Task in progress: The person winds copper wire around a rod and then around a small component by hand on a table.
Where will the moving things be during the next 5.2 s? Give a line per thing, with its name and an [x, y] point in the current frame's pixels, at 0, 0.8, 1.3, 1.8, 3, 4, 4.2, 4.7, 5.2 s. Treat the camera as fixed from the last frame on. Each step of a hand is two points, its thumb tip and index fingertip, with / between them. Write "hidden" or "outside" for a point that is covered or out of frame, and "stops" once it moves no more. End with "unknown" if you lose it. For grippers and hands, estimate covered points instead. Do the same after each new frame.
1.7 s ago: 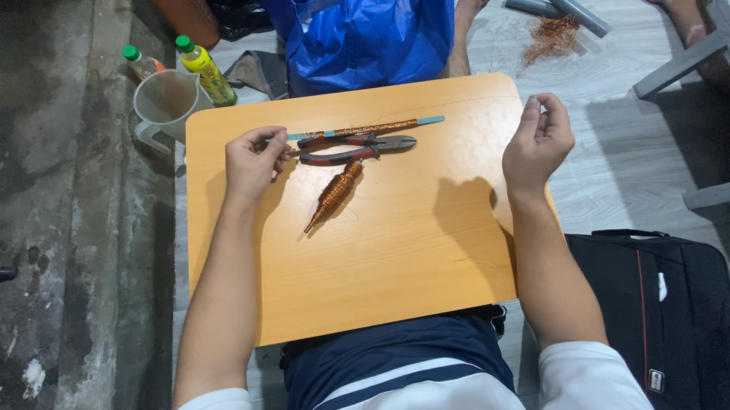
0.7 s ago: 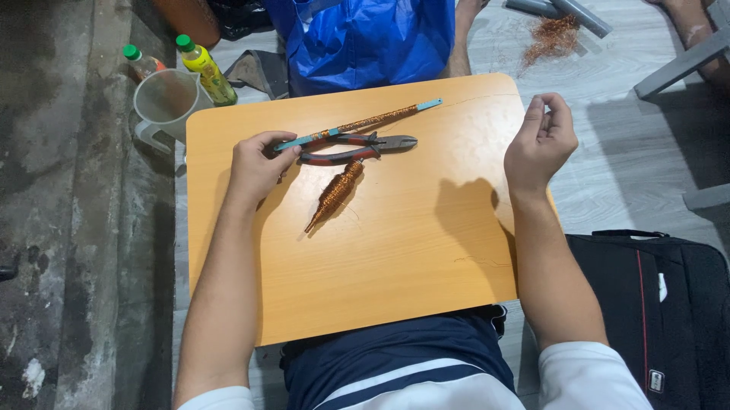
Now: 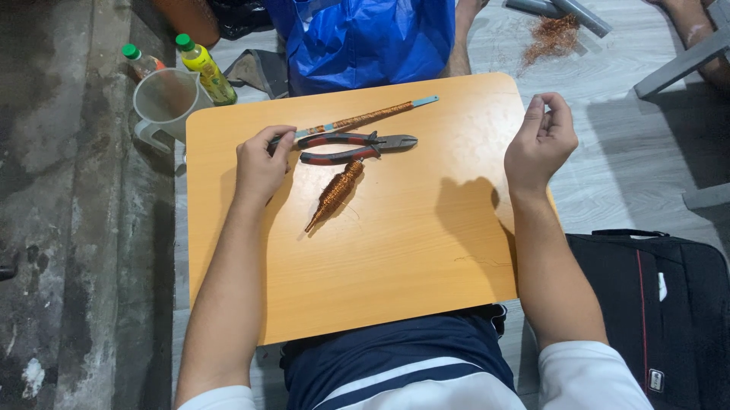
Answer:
teal hacksaw blade wrapped in copper wire: [350, 121] [340, 114] [350, 90] [412, 106] [402, 155] [318, 111] [322, 120] [315, 124] [315, 124]
thin copper wire strand: [479, 118] [463, 135] hidden hidden hidden hidden hidden [485, 155] [483, 151]
left hand: [290, 134]/[294, 131] [306, 139]/[306, 131] [301, 129]/[305, 119] [328, 143]/[336, 133] [341, 156]/[342, 162] [279, 132]/[275, 133] [288, 146]/[281, 145] [337, 224]/[345, 161] [350, 217]/[357, 186]
right hand: [542, 103]/[535, 99] [489, 137]/[492, 137] [462, 138]/[464, 125] [399, 164]/[400, 139] [424, 164]/[419, 160] [460, 127]/[458, 126] [434, 150]/[431, 148] [358, 218]/[363, 204] [351, 219]/[351, 214]

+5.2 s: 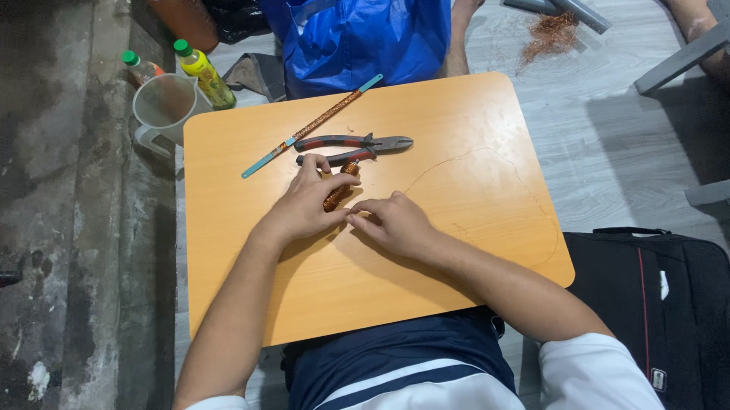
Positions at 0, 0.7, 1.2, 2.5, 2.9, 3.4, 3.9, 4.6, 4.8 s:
left hand: [349, 218]/[356, 187] [348, 224]/[355, 180] [348, 219]/[355, 181] [370, 228]/[355, 190] [356, 217]/[349, 189] [373, 216]/[355, 190] [356, 209]/[354, 177] [373, 186]/[359, 172] [372, 183]/[364, 177]
right hand: [350, 220]/[351, 215] [354, 205]/[351, 207] [349, 212]/[347, 211] [378, 178]/[378, 181] [391, 188]/[387, 182] [395, 184]/[390, 179] stops

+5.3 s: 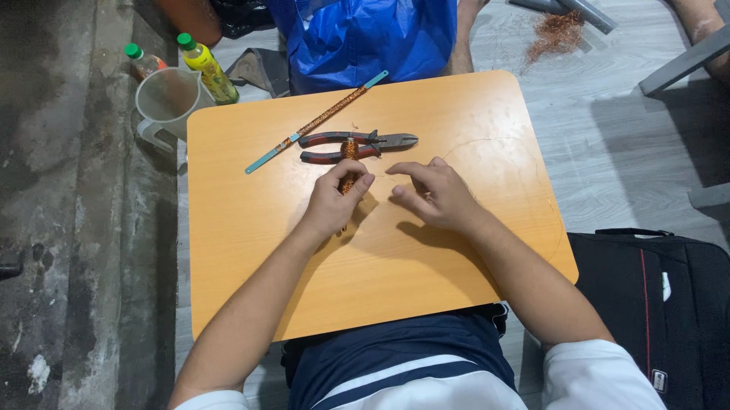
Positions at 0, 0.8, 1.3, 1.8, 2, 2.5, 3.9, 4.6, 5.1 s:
spindle-shaped copper wire coil: [348, 180] [351, 182] [351, 182] [348, 181] [342, 174] [279, 148] [284, 150] [333, 172] [346, 182]
thin copper wire strand: [485, 140] [480, 141] [480, 142] [482, 140] [482, 140] hidden hidden hidden [383, 173]
left hand: [373, 174]/[369, 176] [379, 179]/[375, 178] [378, 178]/[374, 179] [373, 173]/[373, 175] [362, 164]/[363, 169] [292, 136]/[294, 140] [296, 137]/[300, 141] [357, 168]/[357, 172] [372, 176]/[371, 184]
right hand: [394, 188]/[389, 175] [388, 190]/[380, 174] [386, 190]/[378, 182] [392, 193]/[383, 188] [399, 189]/[389, 184] [447, 151]/[440, 144] [449, 146]/[448, 152] [400, 186]/[403, 133] [391, 189]/[380, 184]

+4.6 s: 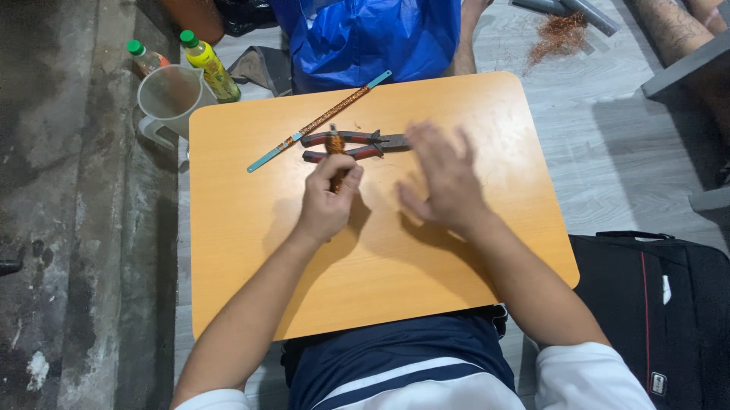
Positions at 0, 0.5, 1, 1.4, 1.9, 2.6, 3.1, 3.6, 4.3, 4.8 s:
spindle-shaped copper wire coil: [336, 171] [350, 182] [355, 184] stops
left hand: [361, 167]/[360, 171] [376, 176]/[375, 183] [379, 182]/[377, 186] [379, 181]/[376, 181] [384, 183]/[373, 175] [379, 177]/[377, 176] [382, 179]/[380, 179] [383, 177]/[379, 177] [378, 176]/[376, 184] [381, 180]/[379, 188]
right hand: [403, 185]/[407, 133] [394, 189]/[384, 184] [396, 179]/[391, 175] [401, 180]/[394, 176] [403, 176]/[396, 174] [401, 187]/[387, 169] [393, 181]/[383, 172] [398, 178]/[393, 183] stops

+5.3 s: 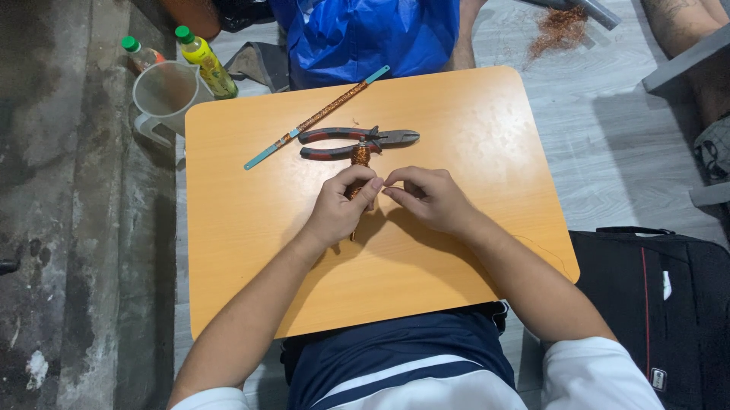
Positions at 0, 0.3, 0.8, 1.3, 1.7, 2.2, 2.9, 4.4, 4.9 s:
right hand: [390, 191]/[386, 184] [397, 176]/[401, 163] [396, 182]/[394, 172] [395, 182]/[389, 180] [392, 186]/[385, 180] [407, 180]/[397, 179] [394, 178]/[400, 178] [391, 190]/[393, 183] [396, 177]/[395, 170]

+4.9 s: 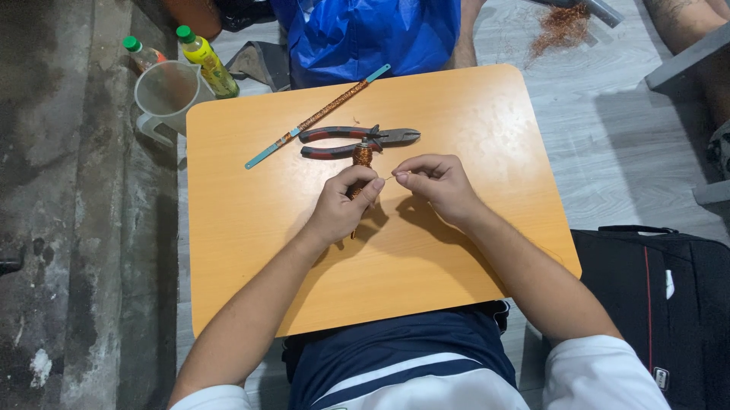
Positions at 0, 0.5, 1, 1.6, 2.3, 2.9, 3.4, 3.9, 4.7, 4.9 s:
right hand: [397, 176]/[396, 169] [407, 177]/[401, 175] [397, 169]/[394, 168] [397, 173]/[396, 167] [397, 195]/[393, 188] [397, 195]/[392, 187] [401, 177]/[395, 172] stops

